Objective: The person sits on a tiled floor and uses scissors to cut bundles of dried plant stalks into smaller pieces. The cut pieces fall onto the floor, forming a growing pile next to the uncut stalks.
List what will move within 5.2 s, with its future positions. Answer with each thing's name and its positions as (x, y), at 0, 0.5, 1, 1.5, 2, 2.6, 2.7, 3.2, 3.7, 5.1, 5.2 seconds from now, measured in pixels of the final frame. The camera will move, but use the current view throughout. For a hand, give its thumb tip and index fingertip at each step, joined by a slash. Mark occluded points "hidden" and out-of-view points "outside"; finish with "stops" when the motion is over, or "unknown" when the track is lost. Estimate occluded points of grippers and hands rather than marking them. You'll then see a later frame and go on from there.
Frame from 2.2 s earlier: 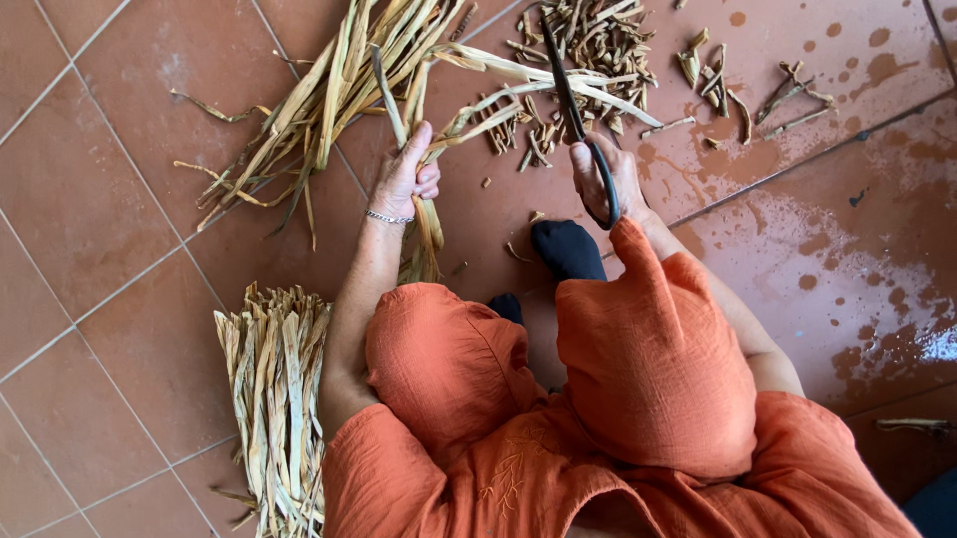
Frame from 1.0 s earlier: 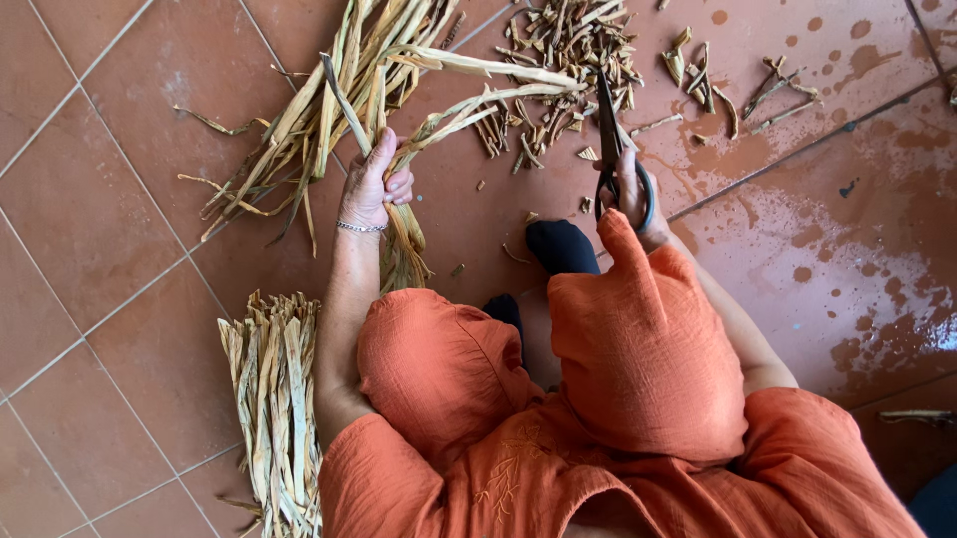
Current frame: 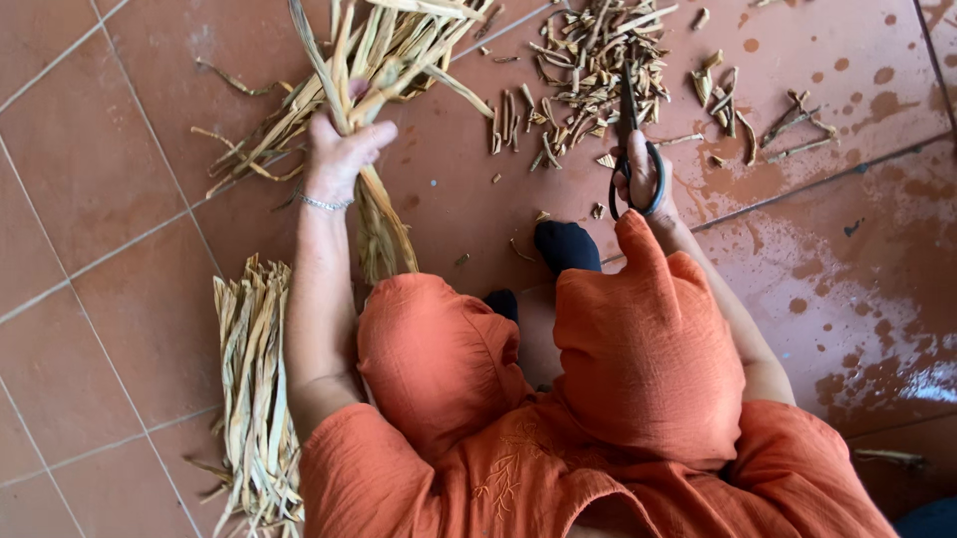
large black scissors: (631, 143) (637, 149) (632, 138) (622, 133) (639, 160) (637, 158) (640, 153) (685, 141) (681, 129) (579, 84) (573, 81)
small bunch of dried stalks: (356, 134) (78, 296) (246, 389) (263, 372) hidden hidden hidden hidden hidden hidden hidden
large bunch of long dried stalks: (296, 114) (296, 114) (296, 114) (296, 114) (296, 114) (352, 45) (344, 35) (468, 127) (496, 148) (438, 147) (433, 144)
left hand: (384, 119)/(370, 93) (25, 301)/(41, 298) (185, 457)/(221, 440) (209, 274)/(172, 274) (384, 100)/outside (395, 60)/(388, 52) (392, 34)/(386, 25) (480, 150)/(477, 87) (545, 124)/(520, 82) (517, 70)/(527, 69) (516, 66)/(528, 68)
right hand: (640, 132)/(615, 154) (645, 132)/(623, 153) (638, 128)/(622, 145) (623, 124)/(612, 138) (636, 157)/(630, 172) (630, 154)/(624, 168) (636, 150)/(628, 167) (683, 134)/(666, 149) (672, 128)/(671, 153) (572, 121)/(580, 75) (572, 122)/(579, 70)

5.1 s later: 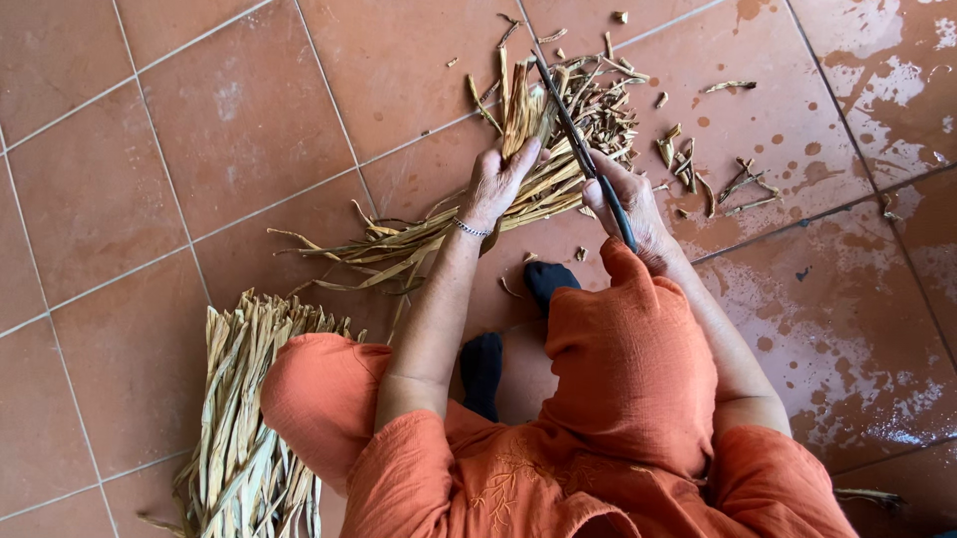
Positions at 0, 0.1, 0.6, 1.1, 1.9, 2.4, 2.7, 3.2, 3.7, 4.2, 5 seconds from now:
large black scissors: (586, 155) (583, 152) (594, 155) (599, 146) (579, 162) (580, 164) (587, 160) (585, 167) (582, 169) (646, 169) (616, 192)
large bunch of long dried stalks: (505, 179) (505, 176) (506, 176) (508, 173) (511, 179) (515, 183) (518, 178) (518, 177) (520, 181) (493, 190) (535, 177)
left hand: (533, 143)/(539, 144) (533, 139)/(540, 143) (539, 138)/(537, 137) (525, 134)/(524, 123) (539, 137)/(545, 126) (545, 137)/(525, 95) (551, 156)/(511, 101) (547, 152)/(544, 137) (547, 152)/(550, 156) (514, 149)/(496, 139) (550, 150)/(543, 156)
right hand: (583, 182)/(585, 150) (584, 183)/(585, 146) (591, 174)/(586, 141) (598, 162)/(586, 157) (575, 182)/(572, 163) (575, 196)/(590, 150) (592, 181)/(575, 161) (588, 194)/(581, 153) (574, 191)/(577, 172) (652, 170)/(626, 167) (618, 199)/(611, 189)

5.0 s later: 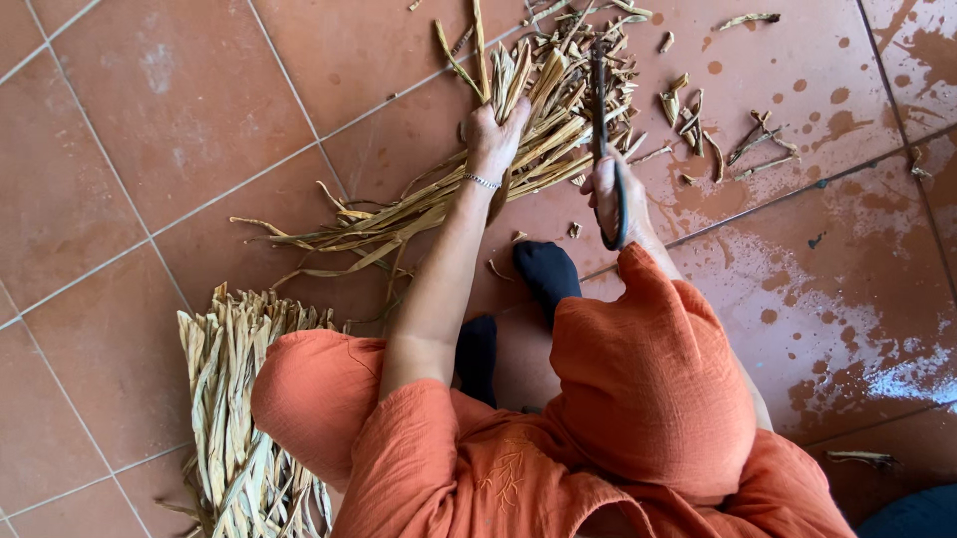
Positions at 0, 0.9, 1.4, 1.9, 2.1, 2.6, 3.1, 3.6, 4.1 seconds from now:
large black scissors: (604, 149) (574, 148) (647, 134) (594, 158) (582, 157) (579, 158) (641, 143) (627, 160) (585, 162)
large bunch of long dried stalks: (505, 149) (490, 159) (490, 155) (502, 153) (502, 158) (500, 163) (492, 169) (502, 170) (510, 170)
left hand: (526, 99)/(519, 106) (517, 110)/(519, 108) (516, 119)/(503, 113) (525, 104)/(519, 108) (530, 118)/(526, 115) (529, 124)/(532, 123) (524, 132)/(513, 123) (534, 137)/(527, 136) (541, 138)/(539, 128)
right hand: (606, 159)/(599, 144) (568, 159)/(568, 155) (657, 137)/(625, 137) (598, 164)/(590, 146) (583, 168)/(578, 143) (569, 167)/(572, 162) (644, 141)/(623, 136) (628, 167)/(615, 160) (583, 173)/(581, 152)

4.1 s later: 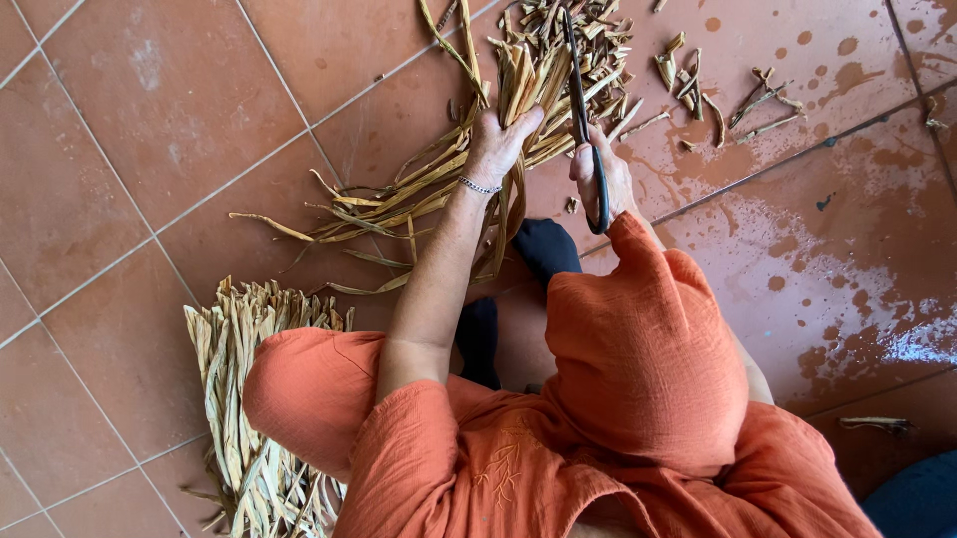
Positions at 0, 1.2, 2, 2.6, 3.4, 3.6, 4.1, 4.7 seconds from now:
large black scissors: (583, 134) (651, 128) (599, 145) (636, 145) (603, 144) (599, 122) (625, 96) (621, 67)
large bunch of long dried stalks: (505, 146) (507, 150) (506, 149) (426, 141) (476, 112) (479, 131) (487, 153) (495, 169)
left hand: (537, 111)/(535, 100) (560, 124)/(548, 115) (548, 120)/(547, 109) (430, 82)/(424, 86) (488, 74)/(478, 59) (498, 104)/(494, 85) (508, 138)/(509, 115) (524, 160)/(524, 133)
right hand: (581, 147)/(580, 124) (655, 131)/(632, 141) (592, 151)/(596, 141) (640, 140)/(617, 154) (602, 148)/(592, 160) (601, 135)/(593, 108) (621, 111)/(608, 98) (568, 114)/(578, 78)

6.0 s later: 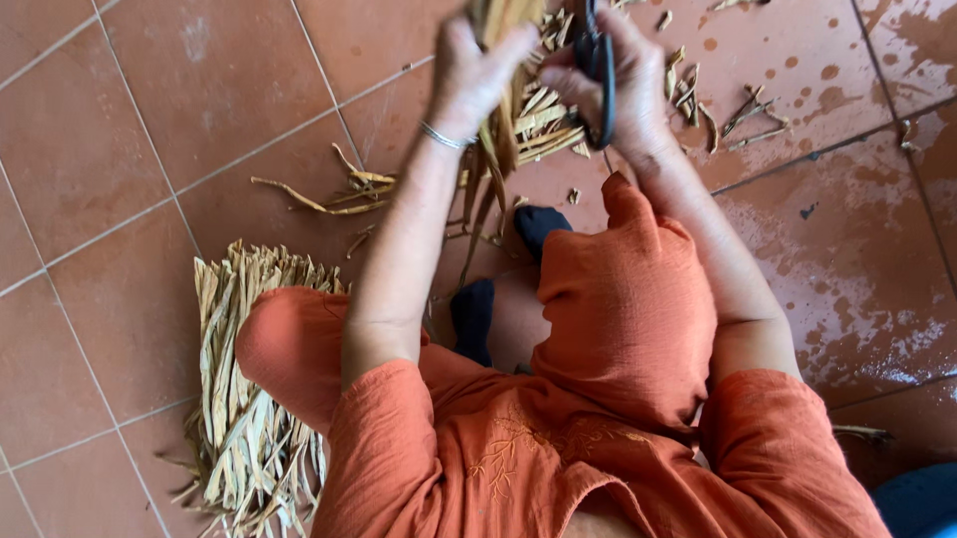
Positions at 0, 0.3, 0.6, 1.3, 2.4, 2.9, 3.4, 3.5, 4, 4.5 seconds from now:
large black scissors: (594, 52) (656, 81) (678, 88) (660, 110) (603, 97) (698, 91) (704, 127) (697, 128) (626, 111) (602, 133)
large bunch of long dried stalks: (499, 75) (363, 119) (465, 126) (482, 130) (521, 103) (506, 123) (529, 160) (529, 158) (535, 114) (531, 126)
left hand: (525, 32)/(521, 20) (389, 56)/(390, 52) (513, 86)/(518, 89) (533, 104)/(531, 94) (547, 70)/(556, 63) (541, 97)/(532, 83) (577, 146)/(579, 126) (577, 141)/(578, 125) (558, 88)/(570, 75) (561, 93)/(565, 79)
right hand: (549, 74)/(570, 17) (623, 62)/(641, 52) (646, 86)/(660, 78) (637, 125)/(645, 115) (594, 112)/(602, 85) (711, 84)/(671, 89) (712, 126)/(684, 132) (701, 131)/(676, 139) (639, 127)/(628, 103) (590, 135)/(601, 114)

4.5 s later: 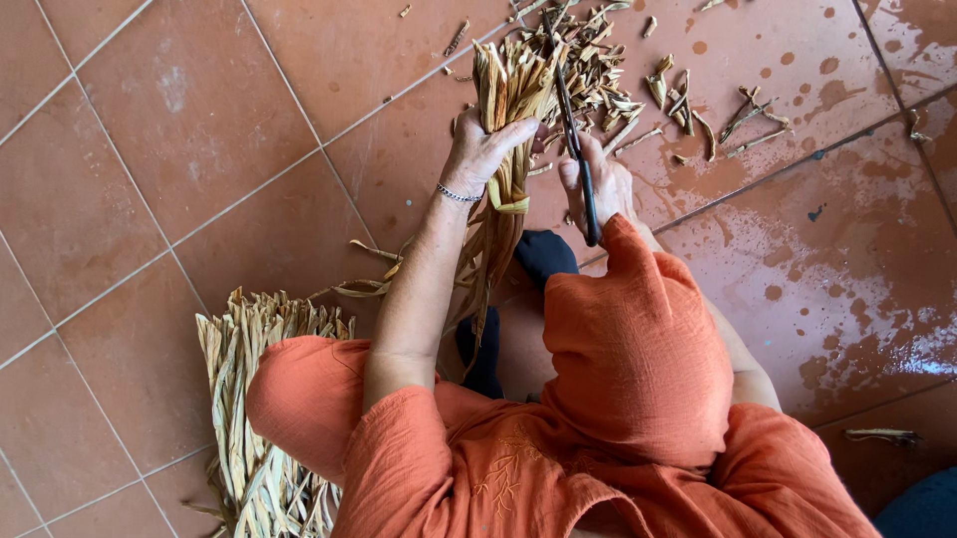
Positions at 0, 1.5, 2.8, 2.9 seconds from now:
large black scissors: (577, 155) (598, 86) (552, 63) (552, 64)
large bunch of long dried stalks: (502, 157) (463, 86) (418, 129) (418, 130)
left hand: (529, 122)/(533, 107) (481, 46)/(483, 28) (445, 75)/(453, 54) (444, 76)/(453, 55)
right hand: (564, 160)/(575, 135) (601, 106)/(588, 76) (544, 97)/(555, 29) (544, 97)/(555, 29)

